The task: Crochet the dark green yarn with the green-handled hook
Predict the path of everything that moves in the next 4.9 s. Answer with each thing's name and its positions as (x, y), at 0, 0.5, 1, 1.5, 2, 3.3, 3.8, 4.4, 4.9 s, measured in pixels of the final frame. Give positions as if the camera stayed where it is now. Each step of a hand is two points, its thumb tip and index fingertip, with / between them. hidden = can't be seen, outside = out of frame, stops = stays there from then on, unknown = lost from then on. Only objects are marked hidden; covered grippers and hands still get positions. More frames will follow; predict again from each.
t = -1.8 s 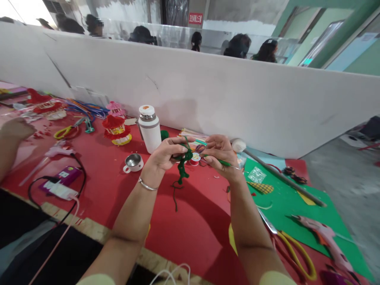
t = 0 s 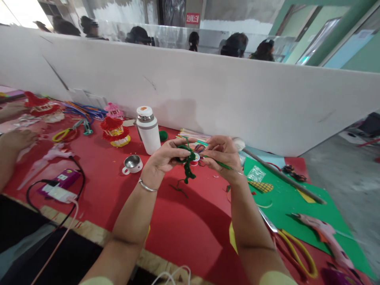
green-handled crochet hook: (219, 163) (218, 163) (220, 157) (220, 156) (214, 151) (212, 152) (212, 154) (216, 156) (219, 161)
left hand: (191, 154)/(196, 140) (190, 152)/(195, 139) (188, 153)/(196, 139) (190, 151)/(196, 138) (197, 147)/(194, 135) (193, 143)/(193, 135) (195, 146)/(192, 136) (190, 150)/(193, 140) (187, 154)/(194, 145)
right hand: (202, 161)/(198, 155) (201, 162)/(198, 154) (207, 154)/(199, 156) (208, 151)/(200, 154) (210, 139)/(200, 142) (211, 144)/(198, 146) (211, 145)/(197, 148) (209, 156)/(197, 154) (203, 163)/(197, 156)

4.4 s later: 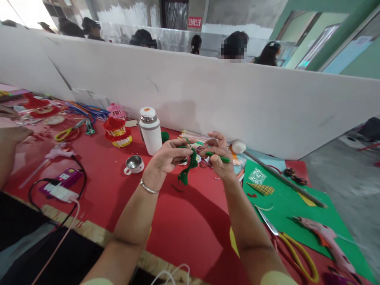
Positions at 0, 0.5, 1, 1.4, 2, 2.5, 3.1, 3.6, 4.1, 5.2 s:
green-handled crochet hook: (219, 158) (222, 163) (216, 155) (216, 156) (214, 156) (223, 159) (217, 164) (213, 154) (213, 160) (211, 160)
dark green crocheted yarn piece: (189, 165) (185, 168) (192, 162) (195, 152) (198, 166) (200, 162) (195, 156) (197, 166) (194, 158) (196, 160)
left hand: (193, 151)/(197, 141) (190, 155)/(197, 146) (198, 152)/(198, 143) (200, 144)/(197, 138) (199, 158)/(201, 152) (196, 157)/(196, 157) (194, 155)/(194, 150) (198, 155)/(199, 148) (201, 147)/(198, 142) (195, 148)/(196, 141)
right hand: (212, 157)/(200, 155) (206, 165)/(200, 157) (209, 148)/(198, 157) (209, 148)/(200, 153) (212, 149)/(204, 159) (210, 152)/(203, 162) (205, 159)/(197, 162) (210, 146)/(199, 155) (208, 152)/(199, 157) (207, 163)/(197, 155)

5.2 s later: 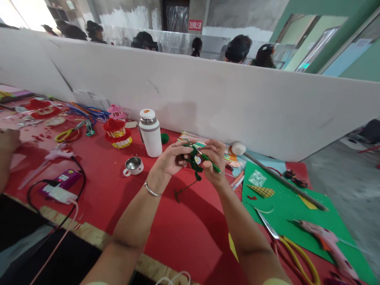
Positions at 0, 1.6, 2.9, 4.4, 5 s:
green-handled crochet hook: (210, 162) hidden (221, 163) (216, 167) (215, 168)
dark green crocheted yarn piece: (195, 162) (193, 161) (190, 166) (189, 167) (183, 166)

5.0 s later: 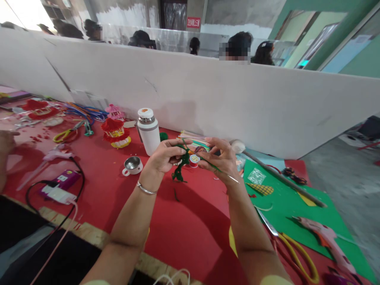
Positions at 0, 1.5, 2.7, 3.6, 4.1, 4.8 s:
green-handled crochet hook: (214, 166) (215, 167) (219, 150) (220, 151) (219, 151) (216, 150)
dark green crocheted yarn piece: (181, 165) (179, 162) (190, 160) (191, 160) stops
left hand: (187, 152)/(192, 144) (185, 152)/(190, 141) (193, 146)/(193, 143) (194, 148)/(193, 145) (194, 147)/(192, 146) (198, 149)/(196, 145)
right hand: (200, 162)/(197, 156) (198, 163)/(196, 157) (214, 140)/(206, 139) (213, 142)/(206, 140) (212, 142)/(205, 141) (216, 139)/(203, 140)

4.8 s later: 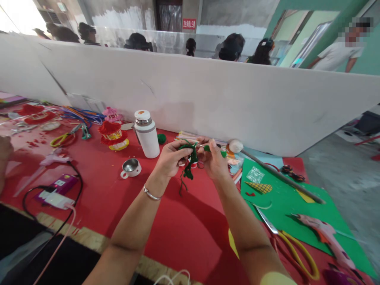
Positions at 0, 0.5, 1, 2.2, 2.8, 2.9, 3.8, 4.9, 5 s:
green-handled crochet hook: (213, 150) (216, 150) (216, 150) (209, 156) (212, 153) stops
left hand: (195, 150)/(193, 145) (192, 146)/(190, 143) (194, 147)/(192, 143) (194, 147)/(194, 140) (196, 147)/(193, 137) (196, 147)/(193, 137) (197, 146)/(194, 138) (194, 149)/(194, 142) (194, 151)/(195, 144)
right hand: (212, 139)/(200, 141) (211, 140)/(204, 140) (211, 141)/(204, 141) (203, 145)/(194, 150) (209, 140)/(198, 143) (209, 140)/(198, 144) (209, 140)/(199, 145) (211, 139)/(196, 145) (209, 139)/(196, 147)

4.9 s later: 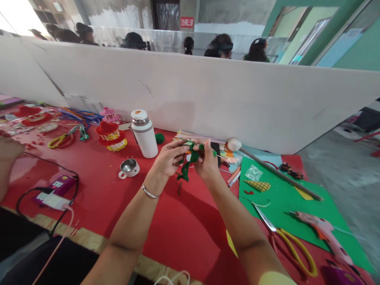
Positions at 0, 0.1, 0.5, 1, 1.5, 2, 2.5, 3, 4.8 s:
green-handled crochet hook: (208, 150) (207, 151) (213, 152) (210, 160) (209, 160) (213, 160) (206, 154) (205, 154) hidden
dark green crocheted yarn piece: (189, 162) (189, 165) (188, 163) (186, 157) (187, 166) (184, 164) (185, 157) (184, 154) (180, 160)
left hand: (191, 148)/(190, 141) (190, 150)/(191, 143) (192, 154)/(194, 148) (190, 149)/(188, 145) (187, 154)/(188, 149) (188, 157)/(188, 153) (189, 148)/(190, 144) (191, 146)/(189, 140) (184, 147)/(186, 138)
right hand: (207, 138)/(193, 144) (205, 138)/(193, 146) (207, 144)/(199, 155) (197, 152)/(191, 157) (193, 157)/(189, 159) (199, 155)/(196, 165) (200, 144)/(191, 151) (201, 142)/(194, 148) unknown

